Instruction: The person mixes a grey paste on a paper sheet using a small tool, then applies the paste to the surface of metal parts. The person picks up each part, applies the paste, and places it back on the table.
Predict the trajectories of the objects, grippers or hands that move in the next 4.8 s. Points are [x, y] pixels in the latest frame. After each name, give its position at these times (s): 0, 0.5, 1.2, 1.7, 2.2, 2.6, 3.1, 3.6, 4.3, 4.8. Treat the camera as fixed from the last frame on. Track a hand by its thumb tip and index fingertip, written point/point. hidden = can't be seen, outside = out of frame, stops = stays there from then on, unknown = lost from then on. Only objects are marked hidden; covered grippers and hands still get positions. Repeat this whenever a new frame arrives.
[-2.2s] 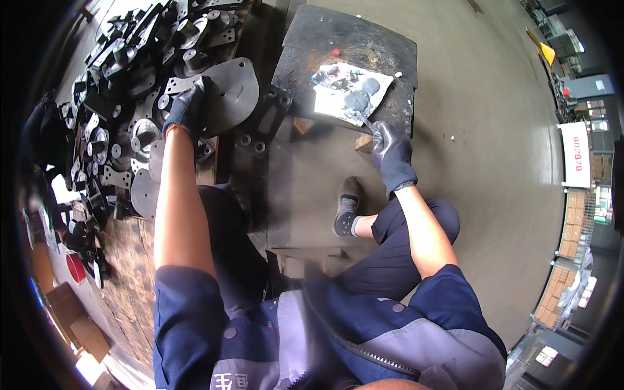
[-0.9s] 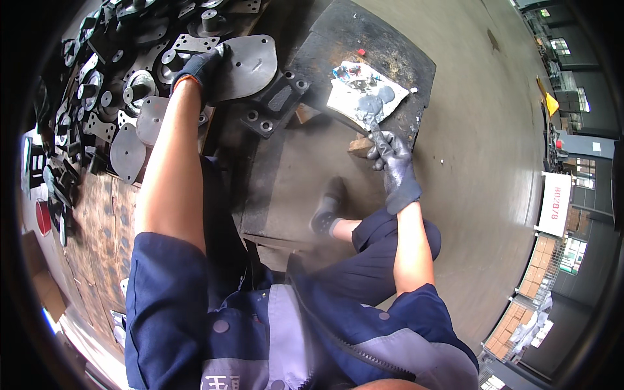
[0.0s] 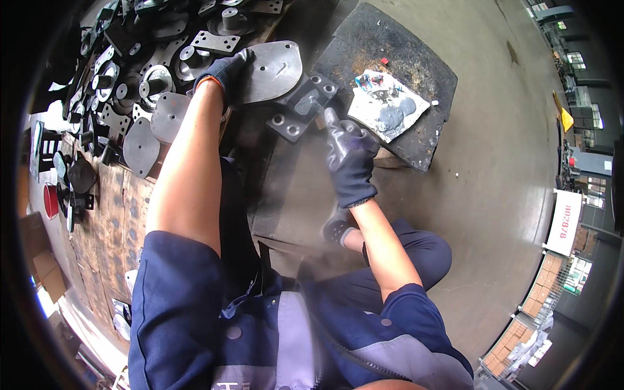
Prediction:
small metal spatula: [323, 110] [321, 104] [315, 119] [325, 98] [320, 106] [311, 117] [321, 99] [313, 118] [318, 105] [314, 121]
right hand: [333, 127]/[332, 117] [337, 126]/[331, 111] [330, 139]/[323, 130] [338, 122]/[334, 107] [334, 123]/[326, 117] [331, 135]/[320, 128] [336, 123]/[334, 119] [330, 135]/[324, 132] [333, 125]/[329, 119] [331, 138]/[321, 128]

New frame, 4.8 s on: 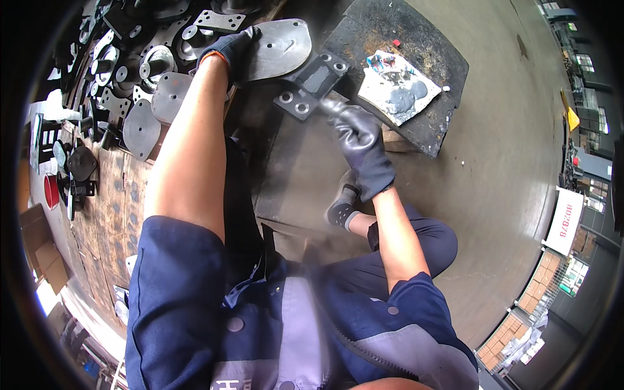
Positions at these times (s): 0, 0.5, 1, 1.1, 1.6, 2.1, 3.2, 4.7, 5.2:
small metal spatula: [323, 100] [329, 92] [338, 73] [343, 74] [325, 102] hidden [508, 108] hidden [401, 120]
metal mount with oval plate: [277, 50] [276, 50] [275, 50] [277, 50] [277, 51] [303, 47] [89, 277] [110, 278] [110, 278]
metal mount with oval plate: [131, 264] [131, 264] [131, 264] [131, 264] [131, 264] [131, 264] [131, 264] [136, 252] [155, 128]
left hand: [249, 29]/[247, 44] [248, 30]/[246, 45] [252, 27]/[250, 41] [253, 27]/[251, 42] [251, 29]/[251, 45] [276, 39]/[271, 44] [95, 269]/[96, 274] [129, 245]/[131, 247] [137, 121]/[133, 111]
right hand: [341, 118]/[330, 108] [340, 100]/[334, 101] [348, 88]/[343, 89] [352, 91]/[348, 88] [337, 118]/[326, 100] [420, 114]/[422, 93] [508, 99]/[498, 108] [426, 102]/[419, 94] [409, 133]/[410, 129]

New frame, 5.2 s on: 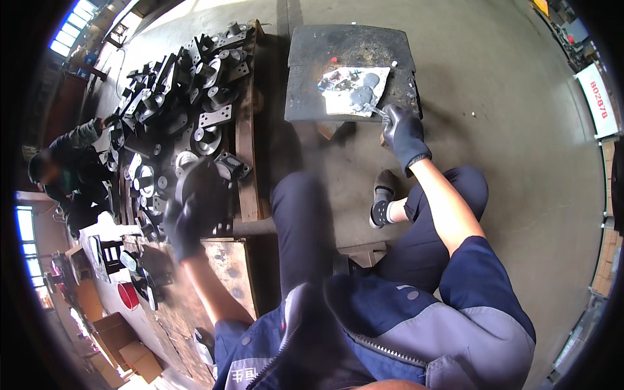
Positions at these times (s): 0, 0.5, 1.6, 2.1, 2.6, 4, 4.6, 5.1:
small metal spatula: [377, 111] [372, 114] [318, 109] [311, 109] [312, 105] [308, 106] [308, 104] [310, 121]
metal mount with oval plate: [203, 193] [270, 95] [271, 106] stops
left hand: [190, 199]/[186, 195] [246, 90]/[245, 96] [253, 105]/[253, 112] [259, 123]/[252, 110] [257, 125]/[250, 110] [257, 112]/[252, 113] [258, 116]/[252, 112] [257, 123]/[252, 111]
right hand: [389, 116]/[388, 113] [385, 120]/[383, 117] [336, 116]/[323, 105] [328, 120]/[327, 117] [332, 114]/[322, 105] [331, 112]/[323, 108] [330, 113]/[319, 107] [327, 125]/[317, 122]

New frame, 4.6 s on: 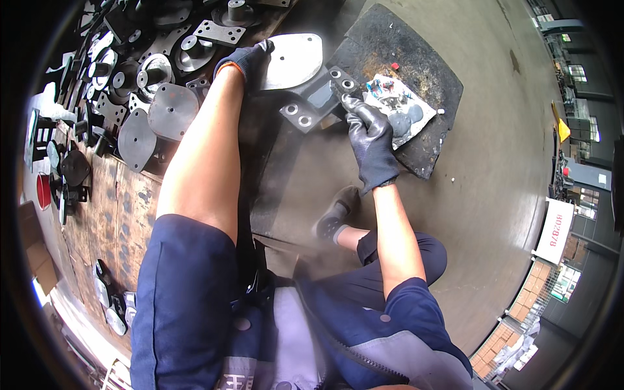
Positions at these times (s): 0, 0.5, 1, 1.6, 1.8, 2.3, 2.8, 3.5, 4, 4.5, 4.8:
small metal spatula: [337, 90] [327, 111] [361, 129] [437, 69] [430, 73] [505, 117] [548, 130] [518, 114] [505, 116] [454, 95] [446, 135]
metal mount with oval plate: [290, 61] [287, 61] [296, 60] [231, 40] [96, 186] [110, 367] [124, 386] [124, 386] [124, 386] [124, 386] hidden
metal mount with oval plate: [130, 312] [130, 312] [130, 312] [130, 312] [130, 312] [130, 312] [130, 312] [130, 312] [138, 317] [129, 297] [136, 179]
left hand: [266, 60]/[261, 50] [259, 67]/[261, 48] [278, 43]/[274, 54] [211, 48]/[208, 55] [109, 169]/[104, 157] [107, 346]/[110, 350] [147, 345]/[148, 347] [146, 331]/[154, 331] [142, 312]/[144, 305] [127, 285]/[125, 286] [129, 184]/[124, 167]
right hand: [353, 116]/[348, 102] [344, 128]/[335, 116] [386, 155]/[376, 135] [440, 116]/[439, 93] [432, 120]/[435, 92] [475, 113]/[492, 75] [527, 153]/[567, 106] [459, 90]/[489, 22] [478, 137]/[512, 96] [467, 115]/[456, 93] [447, 150]/[441, 144]

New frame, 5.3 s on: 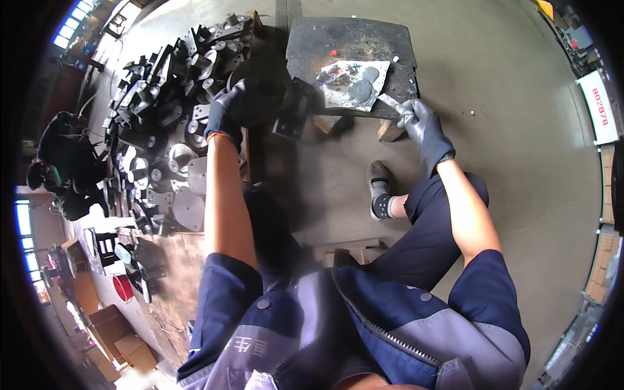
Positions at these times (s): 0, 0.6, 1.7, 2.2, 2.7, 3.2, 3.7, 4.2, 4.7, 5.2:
small metal spatula: [389, 101] [380, 109] [380, 111] [391, 100] [387, 109] [340, 107] [307, 98] [303, 100] [301, 99] [297, 110]
left hand: [239, 89]/[240, 89] [236, 93]/[244, 101] [240, 95]/[244, 105] [242, 94]/[244, 102] [238, 92]/[245, 101] [245, 91]/[250, 101] [248, 92]/[248, 103] stops
right hand: [407, 110]/[402, 110] [394, 118]/[391, 110] [391, 122]/[392, 119] [401, 108]/[404, 107] [399, 114]/[399, 109] [354, 113]/[345, 107] [325, 111]/[314, 99] [328, 108]/[312, 98] [319, 108]/[312, 102] [316, 114]/[308, 111]

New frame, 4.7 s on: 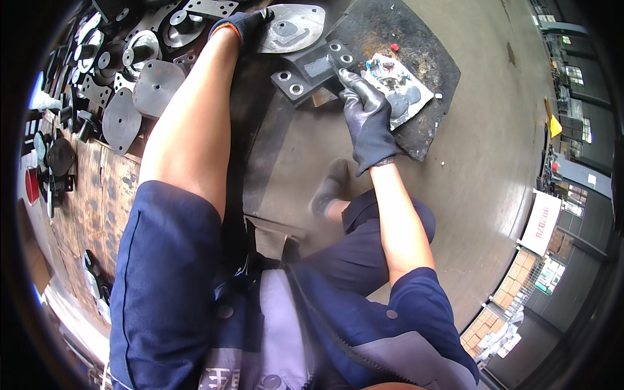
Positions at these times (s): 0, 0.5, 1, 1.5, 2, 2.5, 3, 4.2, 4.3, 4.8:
small metal spatula: [334, 65] [323, 75] [330, 87] [341, 68] [333, 66] [320, 78] [371, 63] [476, 92] [478, 92] [490, 109]
metal mount with oval plate: [290, 28] [292, 29] [290, 30] [292, 30] [292, 29] [292, 28] [298, 30] [112, 297] [125, 319] [113, 330]
left hand: [271, 18]/[256, 27] [274, 18]/[259, 27] [278, 19]/[264, 23] [281, 19]/[268, 22] [282, 21]/[269, 21] [286, 21]/[274, 19] [288, 21]/[278, 17] [105, 308]/[114, 312] [121, 326]/[127, 333] [148, 321]/[150, 322]
right hand: [347, 89]/[343, 77] [341, 94]/[335, 85] [345, 99]/[336, 82] [358, 95]/[351, 75] [345, 89]/[342, 80] [334, 99]/[329, 90] [389, 90]/[380, 77] [491, 98]/[476, 83] [488, 102]/[473, 88] [478, 119]/[490, 90]

